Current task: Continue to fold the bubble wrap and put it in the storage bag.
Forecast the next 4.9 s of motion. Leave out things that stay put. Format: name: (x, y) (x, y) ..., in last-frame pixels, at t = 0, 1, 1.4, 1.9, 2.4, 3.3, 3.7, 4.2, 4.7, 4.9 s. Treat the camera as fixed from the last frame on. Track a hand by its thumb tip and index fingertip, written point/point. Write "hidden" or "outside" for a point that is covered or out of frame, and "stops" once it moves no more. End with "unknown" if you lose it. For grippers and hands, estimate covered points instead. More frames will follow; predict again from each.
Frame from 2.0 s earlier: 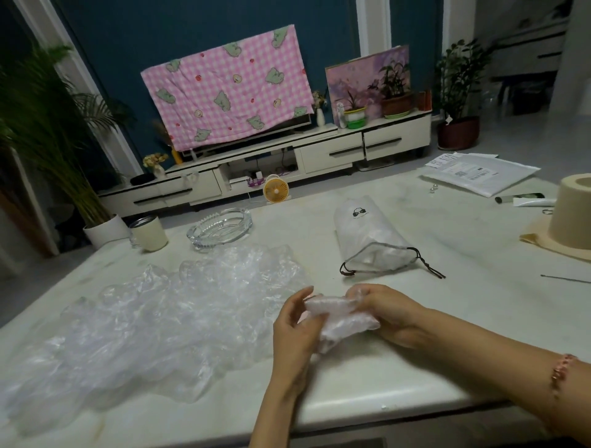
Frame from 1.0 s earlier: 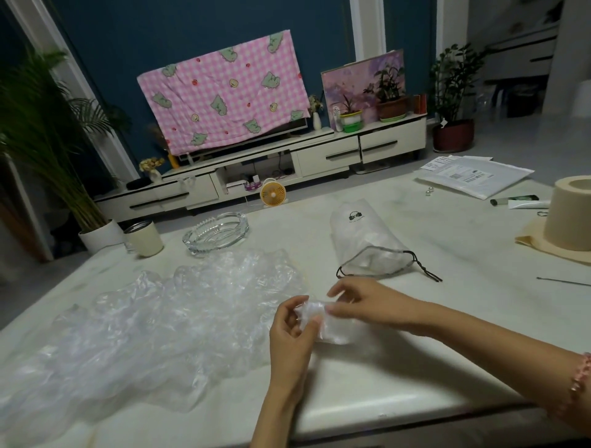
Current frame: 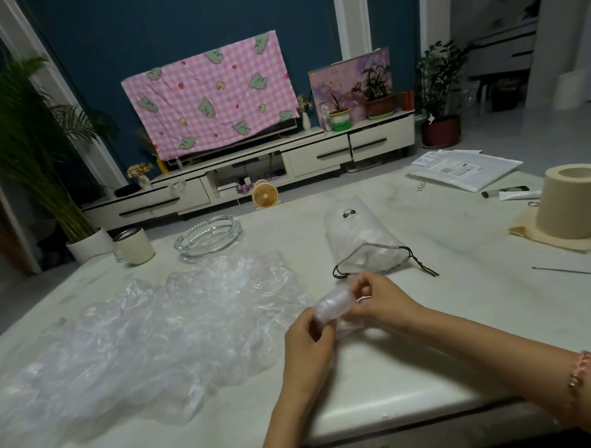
clear crinkled plastic wrap piece: (335, 307) (351, 264) hidden hidden hidden hidden hidden hidden hidden hidden
clear crinkled plastic wrap piece: hidden hidden hidden (279, 298) (331, 326) (377, 346) (373, 330) (353, 327) (358, 326) (367, 323)
translucent white drawstring storage bag: (360, 238) (345, 233) stops
left hand: (328, 323)/(339, 312) (330, 266)/(338, 269) (335, 257)/(340, 263) (290, 322)/(293, 301) (247, 368)/(233, 346) (386, 350)/(374, 325) (353, 348)/(361, 351) (312, 315)/(304, 323) (326, 300)/(308, 311) (333, 284)/(313, 288)
right hand: (344, 316)/(347, 297) (359, 265)/(356, 254) (351, 243)/(349, 234) (267, 279)/(267, 263) (374, 316)/(376, 324) (369, 301)/(358, 282) (397, 342)/(382, 321) (367, 293)/(390, 304) (351, 292)/(343, 267) (321, 278)/(319, 298)

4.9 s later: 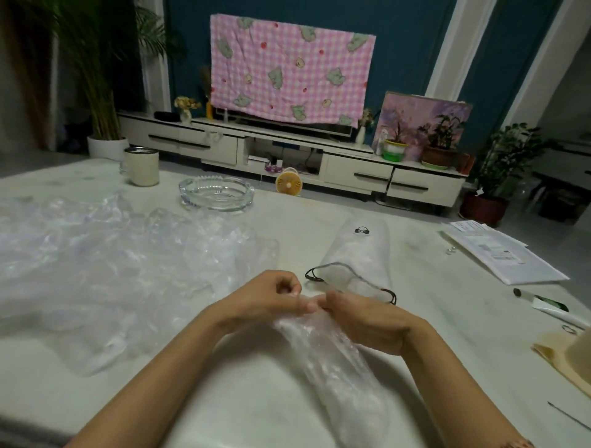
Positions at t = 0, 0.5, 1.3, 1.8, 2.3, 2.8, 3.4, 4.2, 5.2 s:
clear crinkled plastic wrap piece: (334, 365) (315, 310) (302, 309) (290, 283) (306, 286) (308, 294) (312, 297) (305, 284) (346, 276)
left hand: (318, 304)/(294, 297) (309, 252)/(300, 260) (298, 302)/(309, 297) (293, 281)/(289, 277) (296, 288)/(305, 276) (288, 283)/(291, 283) (309, 292)/(304, 290) (311, 285)/(318, 279) (337, 256)/(340, 254)
right hand: (309, 291)/(295, 311) (306, 286)/(303, 293) (334, 293)/(316, 268) (287, 298)/(298, 310) (309, 283)/(326, 268) (322, 283)/(312, 285) (305, 297)/(309, 289) (309, 282)/(306, 276) (355, 273)/(362, 267)

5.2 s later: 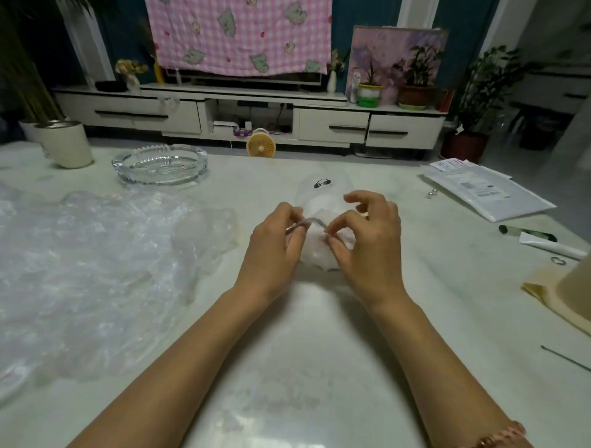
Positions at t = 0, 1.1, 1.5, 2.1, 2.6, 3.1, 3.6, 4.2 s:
clear crinkled plastic wrap piece: (314, 245) (326, 252) hidden hidden hidden hidden hidden hidden
clear crinkled plastic wrap piece: (208, 233) (208, 233) (208, 233) (202, 234) (210, 249) (337, 380) (317, 399) (332, 422)
translucent white drawstring storage bag: (322, 215) (321, 226) (339, 222) (327, 220) stops
left hand: (301, 223)/(303, 220) (306, 234)/(296, 202) (322, 253)/(314, 209) (203, 194)/(211, 199) (177, 208)/(206, 216) (226, 374)/(267, 393) (312, 362)/(308, 310) outside/(313, 412)
right hand: (325, 239)/(331, 231) (341, 230)/(331, 213) (363, 236)/(363, 226) (323, 228)/(323, 214) (261, 259)/(255, 241) (440, 416)/(421, 430) (316, 375)/(317, 314) outside

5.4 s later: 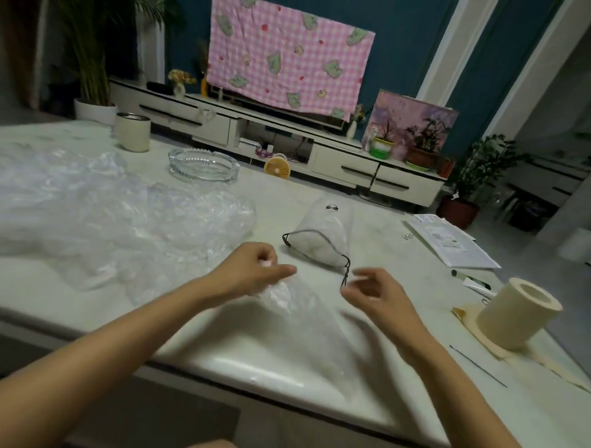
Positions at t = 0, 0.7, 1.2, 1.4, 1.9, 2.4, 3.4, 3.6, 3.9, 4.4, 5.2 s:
clear crinkled plastic wrap piece: (305, 328) (309, 327) (362, 323) (348, 321) (320, 317) (308, 290) (320, 284) (322, 290) (326, 295) (314, 292) (309, 262)
left hand: (297, 264)/(272, 269) (310, 283)/(314, 292) (353, 281)/(358, 282) (330, 277)/(334, 292) (327, 287)/(337, 290) (310, 281)/(313, 282) (299, 287)/(312, 273) (296, 282)/(311, 283) (317, 277)/(326, 282) (300, 271)/(315, 264) (296, 264)/(300, 266)
right hand: (339, 287)/(349, 269) (314, 283)/(311, 288) (348, 268)/(337, 269) (353, 283)/(336, 273) (350, 282)/(324, 257) (300, 314)/(292, 311) (322, 288)/(320, 279) (328, 270)/(320, 280) (321, 296)/(312, 280) (315, 302)/(314, 296) (316, 250)/(320, 218)

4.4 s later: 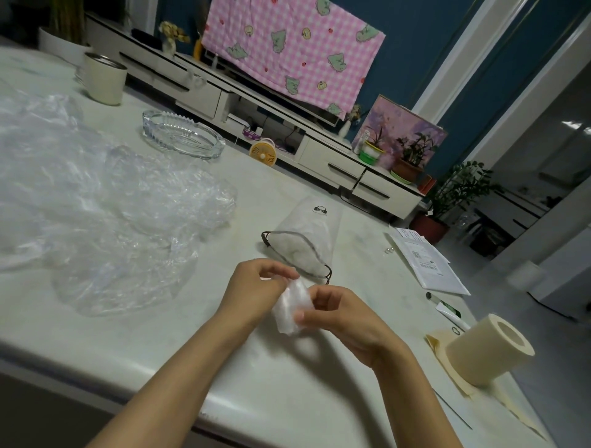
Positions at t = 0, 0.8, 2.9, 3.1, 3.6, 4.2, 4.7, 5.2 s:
clear crinkled plastic wrap piece: (292, 306) (290, 267) hidden hidden hidden hidden hidden hidden
clear crinkled plastic wrap piece: (187, 194) (187, 194) (187, 194) (178, 196) (221, 240) (274, 350) (295, 351) (275, 365)
translucent white drawstring storage bag: (305, 236) (303, 229) (318, 251) stops
left hand: (280, 280)/(299, 276) (277, 270)/(281, 273) (231, 256)/(246, 240) (215, 253)/(220, 235) (153, 220)/(210, 230) (307, 346)/(310, 309) (300, 419)/(300, 356) (283, 332)/(291, 304)
right hand: (293, 319)/(292, 310) (299, 255)/(309, 220) (215, 219)/(197, 217) (201, 227)/(192, 222) (274, 256)/(243, 246) (333, 336)/(313, 305) (317, 343)/(314, 342) (285, 345)/(286, 308)

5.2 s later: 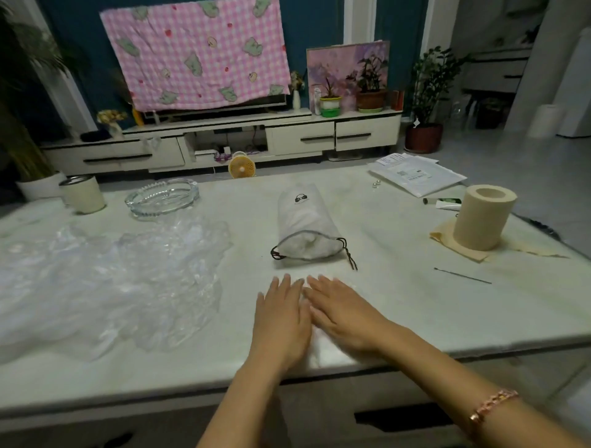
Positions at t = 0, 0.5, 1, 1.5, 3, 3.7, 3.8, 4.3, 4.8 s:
clear crinkled plastic wrap piece: (305, 319) (312, 319) (308, 303) (308, 296) (290, 336) (297, 327) (301, 325) (309, 316) (321, 292)
left hand: (299, 294)/(298, 273) (297, 355)/(296, 328) (275, 295)/(276, 317) (269, 284)/(255, 288) (277, 373)/(273, 364) (271, 351)/(250, 363) (268, 325)/(247, 344) (275, 266)/(262, 257) (314, 264)/(316, 272)
right hand: (307, 302)/(297, 277) (342, 353)/(333, 327) (325, 323)/(330, 308) (340, 265)/(358, 269) (317, 335)/(310, 324) (326, 284)/(342, 287) (332, 282)/(338, 275) (288, 311)/(296, 304) (316, 262)/(311, 255)

